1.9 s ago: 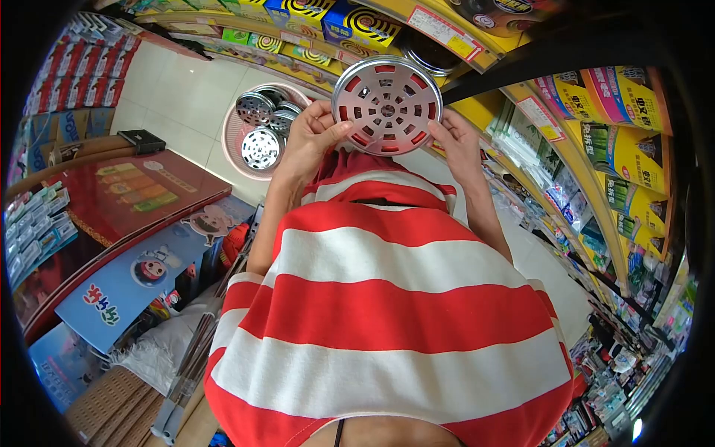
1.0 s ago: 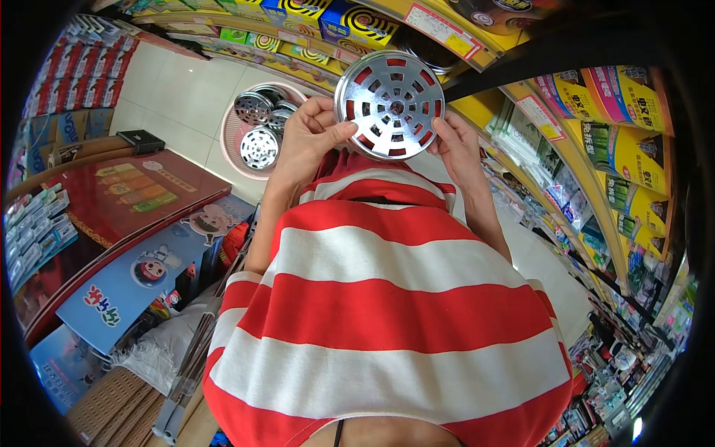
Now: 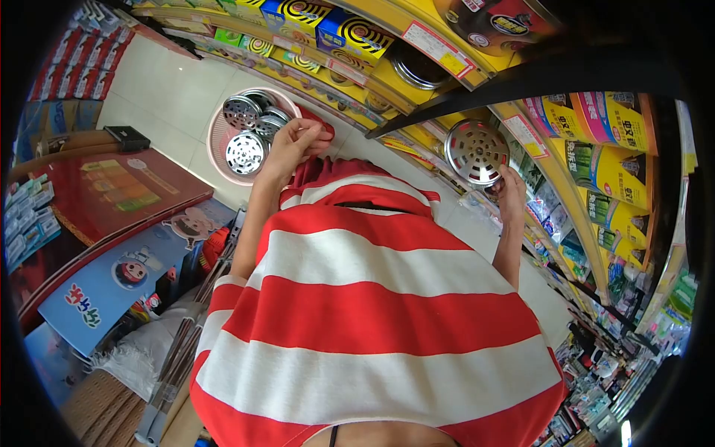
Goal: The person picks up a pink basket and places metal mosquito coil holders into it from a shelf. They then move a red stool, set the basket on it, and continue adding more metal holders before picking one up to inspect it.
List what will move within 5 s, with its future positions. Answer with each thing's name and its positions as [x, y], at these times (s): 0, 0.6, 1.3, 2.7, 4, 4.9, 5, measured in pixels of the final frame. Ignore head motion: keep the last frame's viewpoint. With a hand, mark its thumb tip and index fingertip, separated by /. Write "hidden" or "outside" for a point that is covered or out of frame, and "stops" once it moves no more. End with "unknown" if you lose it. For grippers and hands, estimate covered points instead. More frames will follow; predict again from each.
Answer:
round perforated metal coil holder: [245, 153] [245, 153] [234, 153] [294, 107] hidden hidden hidden
left hand: [318, 125]/[320, 128] [272, 189]/[273, 189] [262, 163]/[256, 161] [278, 116]/[278, 113] [307, 143]/[309, 144] [261, 186]/[265, 186] [256, 182]/[259, 183]
right hand: [503, 166]/[497, 172] [477, 82]/[477, 81] [447, 75]/[445, 76] [400, 137]/[397, 132] [491, 102]/[493, 98] [451, 70]/[454, 65] [458, 72]/[458, 66]

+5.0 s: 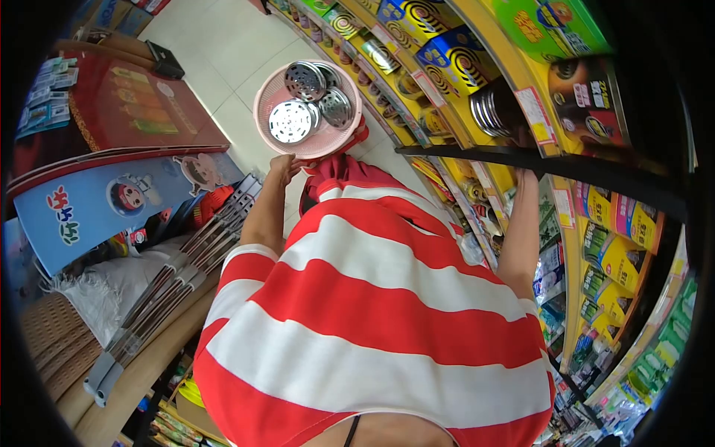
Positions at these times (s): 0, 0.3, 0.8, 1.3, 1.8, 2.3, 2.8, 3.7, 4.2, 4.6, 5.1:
round perforated metal coil holder: [290, 122] [290, 122] [291, 120] [286, 112] [289, 104] [450, 156] [520, 206] [514, 169] hidden hidden hidden
round perforated metal coil holder: [305, 82] [305, 82] [305, 82] [305, 82] [305, 82] [305, 82] [305, 82] [305, 82] [306, 81] [307, 82] [319, 83]
left hand: [294, 154]/[296, 156] [293, 139]/[295, 144] [293, 128]/[300, 130] [286, 126]/[294, 122] [287, 118]/[291, 114] [429, 150]/[436, 139] [415, 133]/[416, 134] [304, 154]/[304, 155] [311, 91]/[307, 69] [311, 83]/[321, 65] [316, 86]/[316, 77]
right hand: [525, 133]/[525, 127] [525, 166]/[528, 161] [493, 198]/[494, 192] [486, 192]/[486, 187] [465, 183]/[465, 178] [454, 176]/[453, 167] [517, 219]/[515, 223] [512, 168]/[509, 170] [509, 173]/[511, 175] [490, 220]/[499, 220] [460, 206]/[465, 201]

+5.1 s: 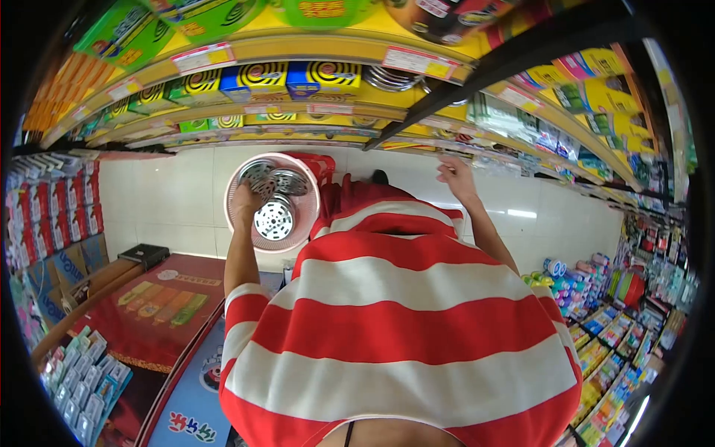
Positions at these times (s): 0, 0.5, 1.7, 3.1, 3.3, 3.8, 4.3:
round perforated metal coil holder: [258, 180] [379, 158] [401, 157] [443, 86] [442, 86] [453, 90] hidden
left hand: [258, 191]/[251, 184] [375, 164]/[371, 152] [407, 163]/[399, 152] [328, 233]/[325, 235] [338, 263]/[338, 264] [317, 225]/[314, 230] [292, 185]/[286, 162]
right hand: [441, 168]/[441, 160] [412, 166]/[405, 157] [462, 95]/[464, 83] [466, 83]/[465, 82] [464, 82]/[463, 82] [459, 90]/[454, 88] [469, 140]/[478, 131]

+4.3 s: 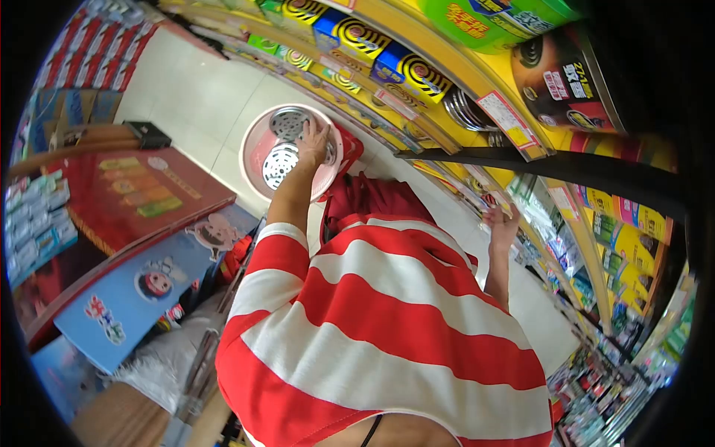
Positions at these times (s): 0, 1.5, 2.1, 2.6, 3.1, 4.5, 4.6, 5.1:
round perforated metal coil holder: [321, 145] [503, 202] [511, 154] [509, 151] hidden hidden hidden hidden
round perforated metal coil holder: [290, 124] [290, 124] [290, 124] [290, 124] [290, 124] [357, 150] [393, 164] [513, 206]
left hand: [320, 150]/[327, 126] [432, 189]/[431, 184] [316, 219]/[313, 217] [314, 216]/[312, 213] [290, 171]/[280, 164] [342, 149]/[342, 146] [374, 161]/[375, 158] [391, 160]/[393, 156]
right hand: [498, 207]/[510, 204] [523, 222]/[524, 214] [542, 160]/[541, 158] [517, 151]/[525, 148] [522, 166]/[531, 162] [429, 196]/[436, 180] [430, 198]/[434, 182] [525, 227]/[523, 225]

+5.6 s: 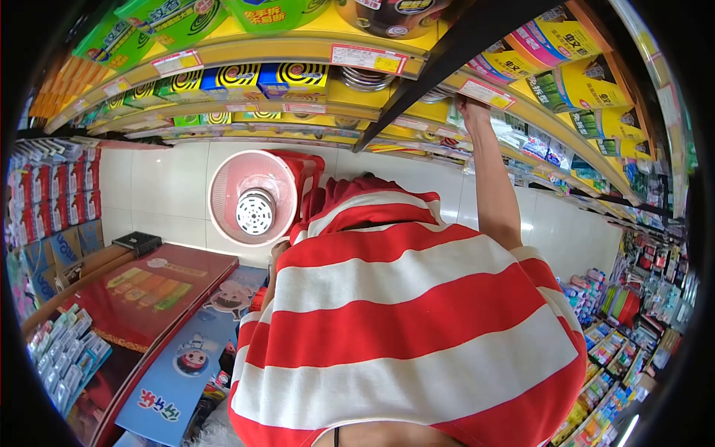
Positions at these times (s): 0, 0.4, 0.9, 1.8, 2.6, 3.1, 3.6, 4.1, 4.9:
round perforated metal coil holder: [255, 212] [255, 212] [251, 210] [250, 204] [308, 153] [358, 79] [365, 73] [355, 72] [367, 66]
left hand: [288, 244]/[289, 243] [283, 235]/[280, 233] [258, 216]/[245, 218] [262, 216]/[251, 216] [295, 164]/[290, 149] [285, 170]/[286, 170] [284, 232]/[284, 233] [280, 234]/[281, 233] [250, 214]/[238, 213]
right hand: [467, 82]/[465, 82] [447, 78]/[452, 75] [456, 125]/[461, 122] [425, 190]/[430, 182] [332, 167]/[332, 158] [364, 86]/[363, 87] [367, 63]/[373, 60] [366, 74]/[361, 72] [408, 204]/[409, 197]

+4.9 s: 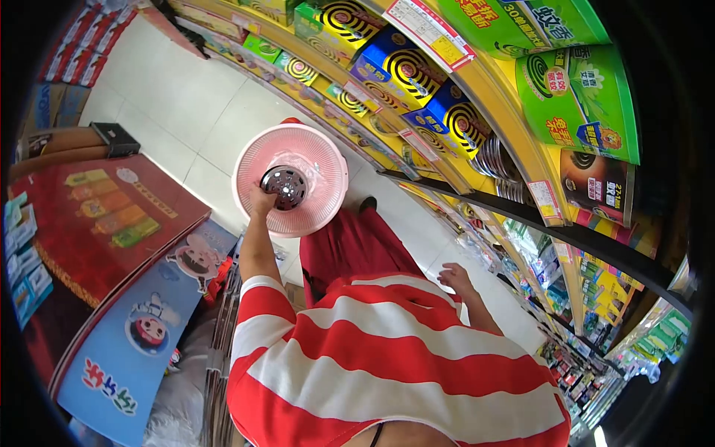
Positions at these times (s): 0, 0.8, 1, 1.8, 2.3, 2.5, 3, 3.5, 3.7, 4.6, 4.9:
round perforated metal coil holder: [284, 187] [299, 193] [298, 194] [428, 239] [492, 261] [501, 266] [503, 270] [496, 269] [498, 270] [491, 267] [496, 277]
left hand: [273, 193]/[259, 183] [289, 200]/[275, 197] [290, 205]/[275, 203] [391, 241]/[375, 216] [471, 248]/[460, 220] [480, 252]/[477, 224] [486, 259]/[482, 228] [480, 268]/[473, 234] [477, 268]/[471, 236] [473, 263]/[466, 222] [474, 260]/[476, 229]
right hand: [442, 273]/[442, 265] [432, 267]/[431, 261] [433, 266]/[432, 259] [459, 238]/[461, 214] [497, 246]/[490, 230] [502, 251]/[502, 231] [498, 251]/[504, 230] [492, 255]/[500, 235] [493, 257]/[500, 237] [502, 248]/[496, 243] [508, 255]/[497, 250]

